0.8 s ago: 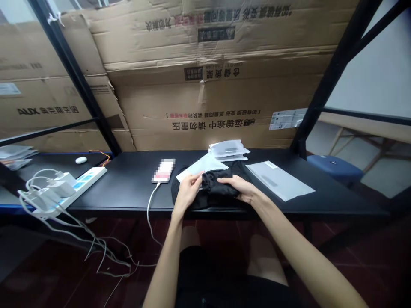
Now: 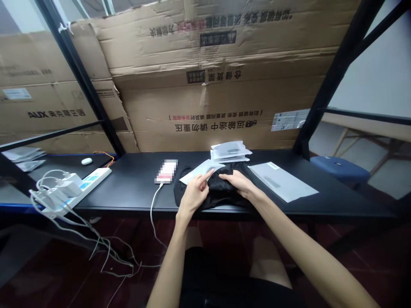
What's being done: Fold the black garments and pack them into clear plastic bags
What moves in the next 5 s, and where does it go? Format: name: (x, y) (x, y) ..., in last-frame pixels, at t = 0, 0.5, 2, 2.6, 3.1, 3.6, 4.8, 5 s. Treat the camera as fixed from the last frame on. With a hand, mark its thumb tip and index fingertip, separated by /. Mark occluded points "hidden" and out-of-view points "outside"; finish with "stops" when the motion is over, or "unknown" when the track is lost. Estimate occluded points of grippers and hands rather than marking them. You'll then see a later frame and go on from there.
black garment: (221, 181) (222, 182) (216, 177) (213, 177) hidden hidden hidden hidden
left hand: (205, 185)/(215, 170) (207, 185)/(218, 182) (205, 178)/(211, 174) (205, 180)/(211, 173) (209, 185)/(213, 177) (204, 187)/(211, 185) (189, 198)/(195, 189) (190, 198)/(195, 191)

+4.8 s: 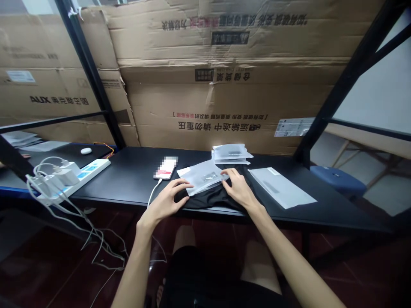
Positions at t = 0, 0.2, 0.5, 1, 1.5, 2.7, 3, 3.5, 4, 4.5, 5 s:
frosted plastic bag: (203, 175) (203, 176) (202, 175) (204, 171) (202, 173) (206, 177) (202, 176) (220, 150) (229, 145) (229, 147) (233, 147)
left hand: (188, 196)/(194, 188) (189, 196)/(194, 190) (189, 194)/(194, 192) (192, 191)/(194, 189) (190, 193)/(189, 195) (190, 195)/(189, 195) (191, 192)/(190, 194) (193, 192)/(197, 183) (195, 194)/(200, 184) (195, 193)/(199, 185) (197, 184)/(200, 180)
right hand: (225, 180)/(221, 175) (225, 180)/(221, 178) (225, 179)/(220, 177) (197, 188)/(195, 191) (203, 185)/(201, 191) (231, 180)/(221, 174) (219, 179)/(202, 172) (236, 157)/(225, 144) (239, 151)/(229, 141) (225, 154)/(229, 144) (230, 166)/(232, 168)

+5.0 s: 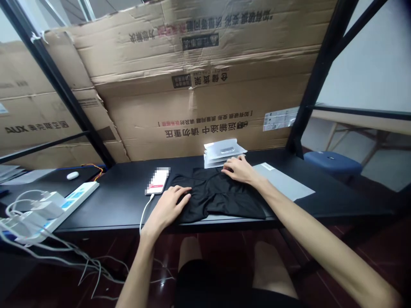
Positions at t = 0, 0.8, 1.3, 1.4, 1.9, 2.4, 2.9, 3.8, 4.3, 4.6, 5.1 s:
black garment: (216, 193) (217, 194) (217, 194) (217, 194) (216, 194) (216, 195) (217, 196) (217, 197) (217, 197) (213, 198) (209, 198)
left hand: (189, 195)/(193, 190) (202, 179)/(201, 166) (201, 181)/(203, 163) (201, 181)/(203, 164) (201, 180)/(202, 173) (200, 180)/(205, 179) (199, 179)/(205, 177) (195, 185)/(201, 184) (204, 184)/(200, 187) (195, 191)/(194, 193) (173, 218)/(172, 217)
right hand: (223, 169)/(225, 171) (226, 172)/(229, 171) (226, 174)/(227, 165) (226, 175)/(227, 164) (227, 177)/(225, 166) (223, 178)/(216, 166) (220, 176)/(217, 172) (240, 185)/(237, 185) (229, 183)/(239, 187) (236, 202)/(241, 201) (259, 218)/(258, 221)

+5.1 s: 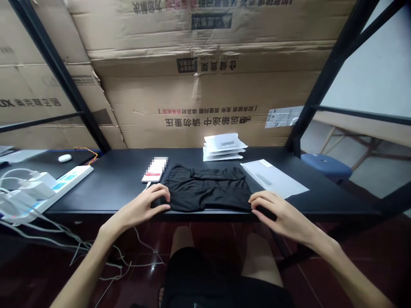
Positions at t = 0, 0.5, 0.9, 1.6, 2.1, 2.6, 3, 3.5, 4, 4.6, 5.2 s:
black garment: (207, 188) (211, 182) (211, 184) (215, 177) (214, 175) (207, 176) (214, 174) (213, 176) stops
left hand: (170, 205)/(169, 204) (171, 187)/(172, 188) (174, 194)/(178, 188) (175, 173)/(177, 175) (178, 167)/(175, 169) (179, 170)/(176, 171) (178, 168)/(175, 170) (192, 163)/(193, 159) (198, 167)/(203, 165) (206, 187)/(209, 173) (201, 179)/(193, 180)
right hand: (255, 210)/(254, 212) (256, 196)/(253, 191) (257, 194)/(253, 192) (251, 172)/(252, 171) (243, 166)/(248, 167) (217, 167)/(221, 155) (184, 183)/(198, 167) (170, 189)/(184, 171) (199, 190)/(207, 173) (202, 195)/(206, 171) (201, 196)/(204, 177)

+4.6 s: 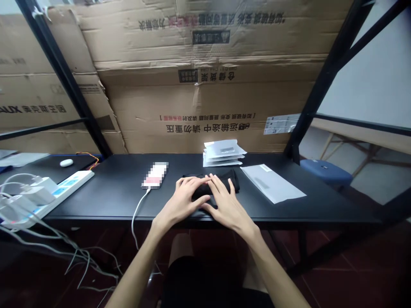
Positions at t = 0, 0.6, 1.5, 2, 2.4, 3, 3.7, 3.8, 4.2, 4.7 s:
black garment: (209, 182) (211, 182) (213, 183) (216, 183) (218, 184) (222, 193) (223, 204) (223, 204) (223, 204) (226, 198)
frosted plastic bag: (272, 183) (272, 183) (272, 183) (272, 183) (272, 183) (259, 178) (199, 177) stops
left hand: (206, 194)/(209, 179) (201, 185)/(192, 187) (203, 188)/(206, 172) (215, 190)/(212, 175) (215, 186)/(216, 179) (218, 188)/(223, 187) (209, 184)/(214, 183) (206, 183)/(211, 180) (204, 183)/(207, 178) (211, 187)/(217, 185)
right hand: (201, 202)/(206, 177) (201, 202)/(204, 183) (211, 194)/(212, 180) (215, 196)/(222, 173) (256, 183)/(256, 175) (255, 182)/(252, 185) (214, 179)/(210, 180) (212, 180)/(208, 182) (213, 180)/(210, 183) (247, 195)/(245, 211)

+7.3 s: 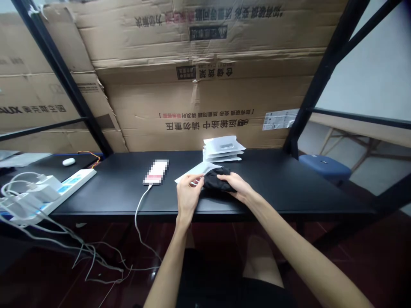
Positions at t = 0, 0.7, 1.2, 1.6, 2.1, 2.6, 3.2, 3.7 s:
black garment: (217, 181) (218, 179) (219, 182) (211, 178) (209, 178) hidden hidden hidden
frosted plastic bag: (198, 172) (198, 171) (198, 172) (199, 170) (199, 171) (201, 173) (204, 180) (204, 180)
left hand: (203, 178)/(205, 175) (201, 183)/(209, 180) (202, 183)/(211, 176) (198, 179)/(204, 172) (200, 179)/(207, 173) (202, 184)/(208, 177) (193, 199)/(195, 199) (191, 200)/(191, 204)
right hand: (216, 176)/(215, 175) (217, 172)/(216, 172) (218, 173)/(217, 177) (215, 175)/(212, 175) (209, 176)/(206, 174) (206, 176)/(207, 173) (213, 196)/(213, 193) (195, 201)/(195, 202)

